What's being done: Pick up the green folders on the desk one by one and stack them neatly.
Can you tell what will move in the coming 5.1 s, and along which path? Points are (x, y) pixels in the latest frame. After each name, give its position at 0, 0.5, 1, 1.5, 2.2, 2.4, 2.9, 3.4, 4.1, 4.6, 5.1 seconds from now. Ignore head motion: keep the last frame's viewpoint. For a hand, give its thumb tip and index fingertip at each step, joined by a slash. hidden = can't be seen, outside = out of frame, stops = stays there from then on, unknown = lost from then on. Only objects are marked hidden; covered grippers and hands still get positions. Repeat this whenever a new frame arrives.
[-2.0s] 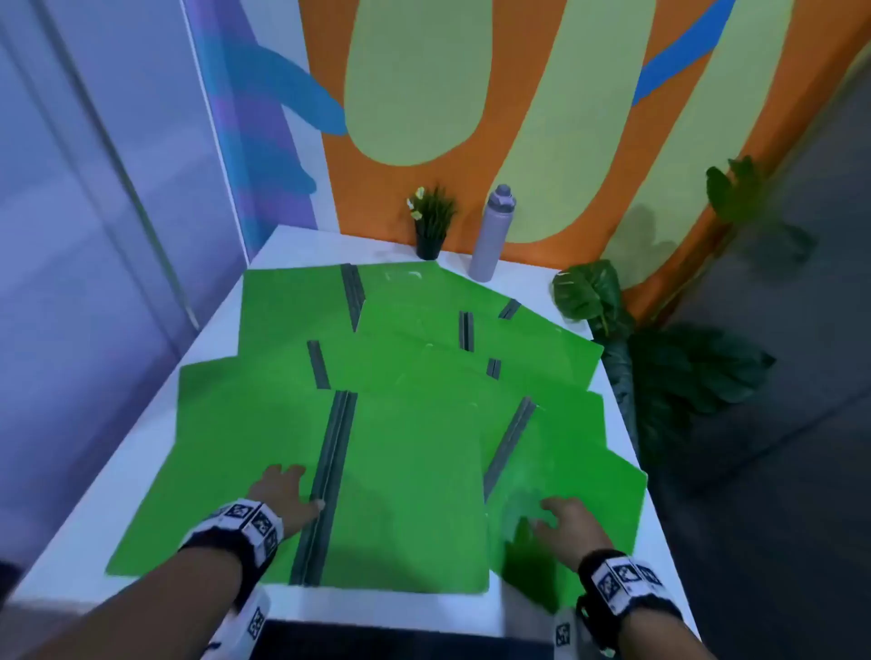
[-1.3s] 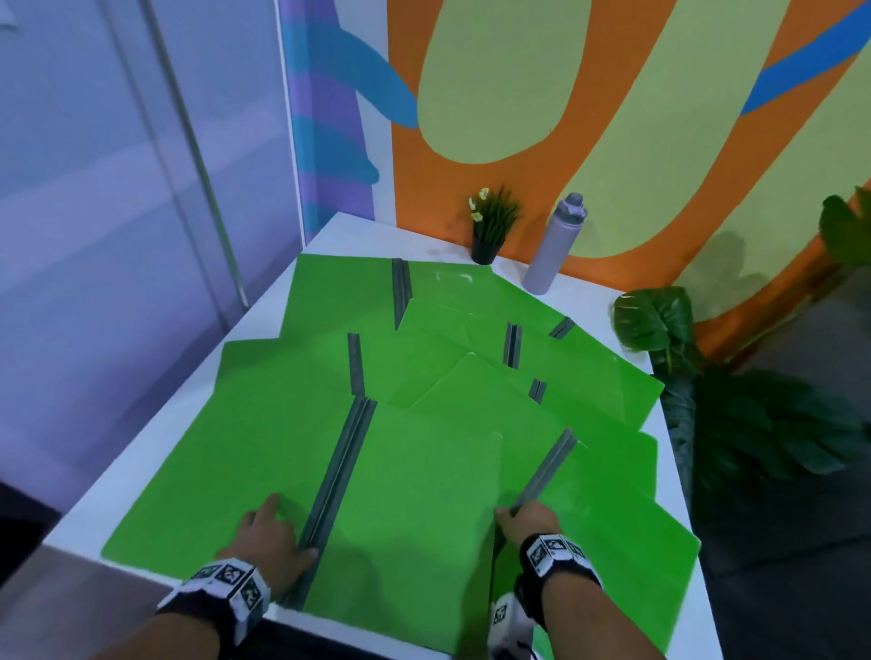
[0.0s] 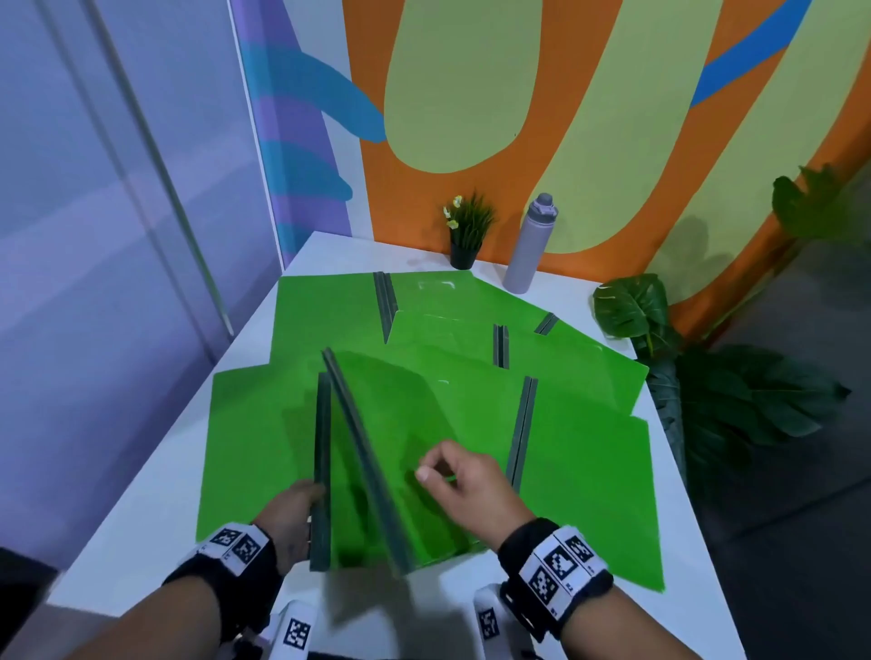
green folder with grey spine: (415, 456) (396, 462) (477, 463) (463, 514) (479, 459) (499, 413) (438, 417) (373, 446) (376, 470) (398, 458) (365, 533)
green folder with grey spine: (272, 442) (272, 442) (349, 425) (303, 465) (278, 432) (302, 377) (343, 412) hidden hidden hidden hidden
green folder with grey spine: (524, 438) (524, 438) (524, 438) (524, 438) (524, 438) (524, 438) (524, 438) (498, 458) (527, 466) (493, 372) (385, 426)
left hand: (327, 490)/(337, 498) (333, 497)/(329, 460) (350, 487)/(344, 454) (313, 489)/(258, 472) (266, 445)/(278, 416) (217, 388)/(241, 338) (314, 418)/(334, 398) (309, 457)/(294, 415) (304, 470)/(300, 446) (331, 464)/(332, 445) (329, 430)/(329, 458)
right hand: (419, 470)/(425, 477) (458, 495)/(472, 461) (542, 474)/(560, 452) (539, 504)/(544, 482) (548, 464)/(561, 443) (568, 435)/(585, 419) (504, 445)/(525, 438) (484, 522)/(519, 497) (560, 530)/(549, 481) (584, 421)/(574, 379) (460, 490)/(441, 461)

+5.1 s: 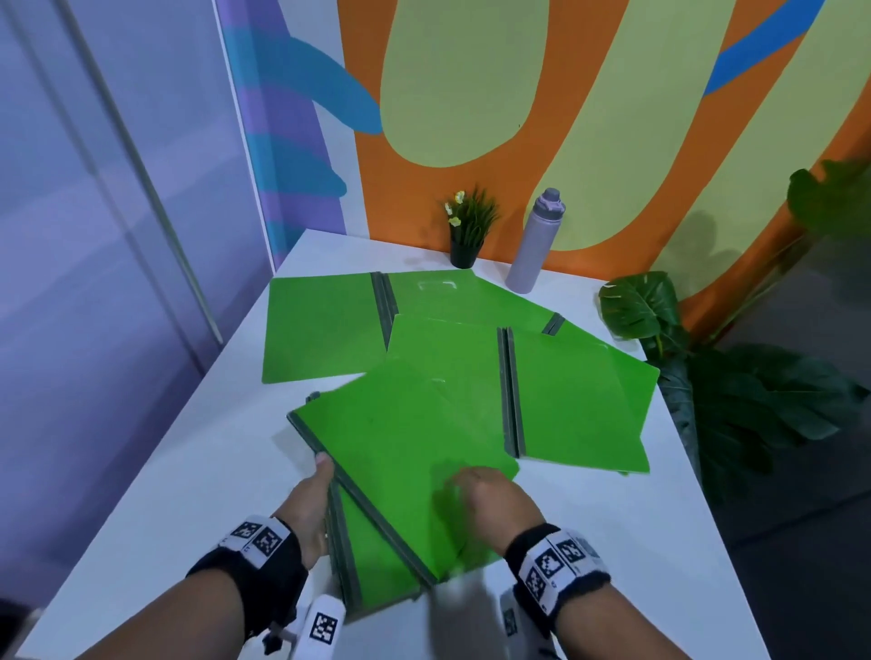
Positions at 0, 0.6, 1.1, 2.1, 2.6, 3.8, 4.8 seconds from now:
green folder with grey spine: (374, 565) (440, 500) (431, 508) hidden hidden hidden hidden
green folder with grey spine: (406, 463) (361, 403) (362, 414) (477, 494) (478, 472) (483, 397) (500, 451)
green folder with grey spine: (510, 392) (509, 386) (488, 416) (354, 520) (322, 492) (387, 374) hidden
green folder with grey spine: (384, 316) (384, 316) (384, 316) (384, 316) (384, 316) (384, 316) (354, 401)
left hand: (331, 450)/(331, 478) (303, 445)/(290, 435) (302, 445)/(286, 426) (398, 451)/(384, 458) (320, 491)/(310, 488) (367, 395)/(363, 361) (354, 475)/(346, 467)
right hand: (475, 512)/(452, 479) (508, 427)/(522, 398) (492, 468)/(492, 429) (539, 467)/(561, 435) (548, 461)/(570, 434) (552, 432)/(550, 426) (568, 465)/(583, 456)

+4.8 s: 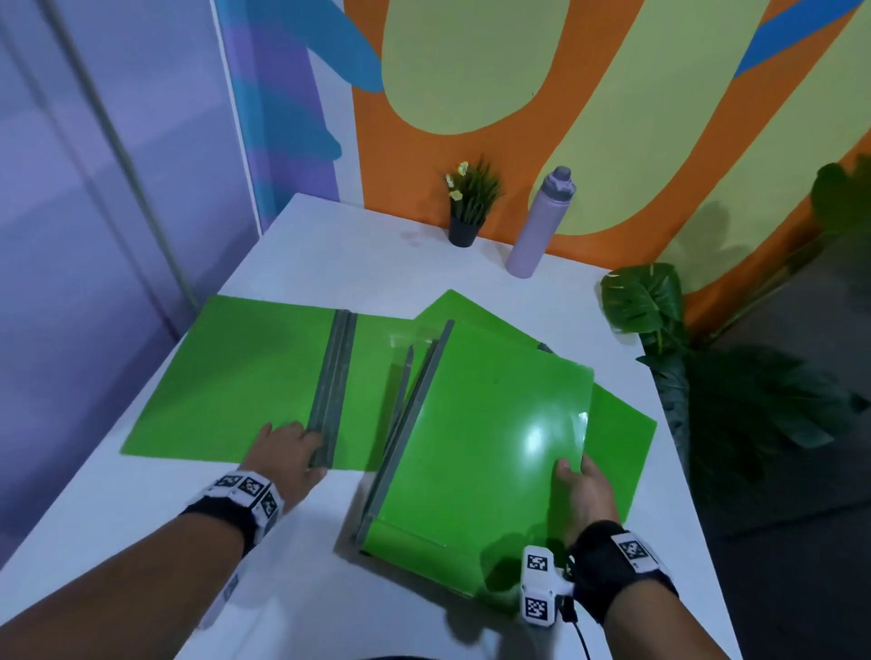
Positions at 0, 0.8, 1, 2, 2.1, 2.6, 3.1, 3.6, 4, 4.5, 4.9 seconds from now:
green folder with grey spine: (487, 449) (454, 463) (473, 441) hidden hidden hidden hidden hidden hidden hidden hidden
green folder with grey spine: (331, 388) (280, 408) (300, 256) (363, 474) (348, 471) (343, 460) (339, 462) (347, 466) (356, 456) (292, 469) hidden
green folder with grey spine: (612, 429) (612, 429) (612, 429) (497, 401) (514, 407) (511, 402) (529, 413) (541, 399) (452, 341) (348, 499) (338, 499)
left hand: (330, 462)/(323, 452) (266, 428)/(268, 428) (205, 323)/(201, 315) (281, 495)/(271, 488) (264, 493)/(251, 482) (268, 508)/(250, 492) (260, 509)/(241, 495) (272, 504)/(247, 491) (298, 488)/(275, 490) (310, 451)/(273, 480) (309, 470)/(298, 440)
right hand: (557, 465)/(573, 455) (522, 477)/(543, 471) (542, 454)/(561, 454) (503, 464)/(524, 467) (523, 464)/(549, 472) (508, 467)/(533, 469) (516, 469)/(542, 468) (540, 444)/(549, 456) (517, 361)/(519, 350) (438, 535)/(401, 508) (461, 478)/(483, 422)

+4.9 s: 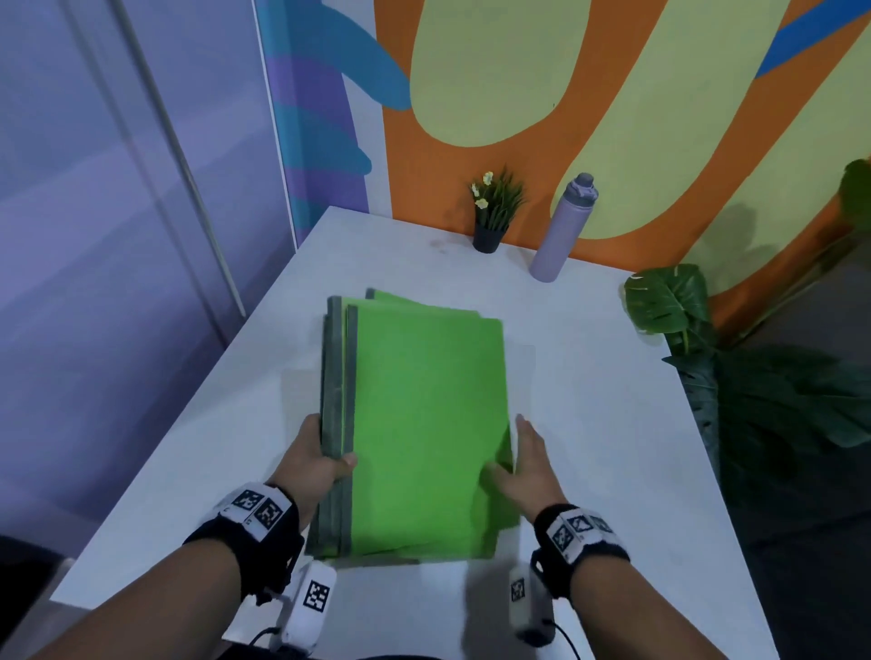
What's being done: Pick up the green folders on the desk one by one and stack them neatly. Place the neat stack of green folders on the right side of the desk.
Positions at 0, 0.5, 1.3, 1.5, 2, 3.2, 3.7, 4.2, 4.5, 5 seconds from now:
green folder with grey spine: (422, 429) (446, 421) (439, 435) (439, 436) (440, 433) (434, 384) (412, 378) (452, 370) (545, 359) (556, 351)
left hand: (353, 458)/(342, 430) (352, 449)/(352, 371) (381, 417)/(356, 359) (381, 394)/(359, 356) (378, 399)/(368, 365) (373, 422)/(355, 404) (359, 421)/(337, 398) (395, 399)/(385, 396) (356, 444)/(321, 411) (321, 467)/(289, 423)
right hand: (493, 468)/(513, 416) (516, 440)/(530, 389) (538, 417)/(563, 356) (557, 407)/(541, 358) (421, 376)/(408, 343) (526, 420)/(522, 399) (514, 408)/(500, 404) (502, 413)/(503, 393) (563, 413)/(573, 402) (557, 394)/(553, 408)

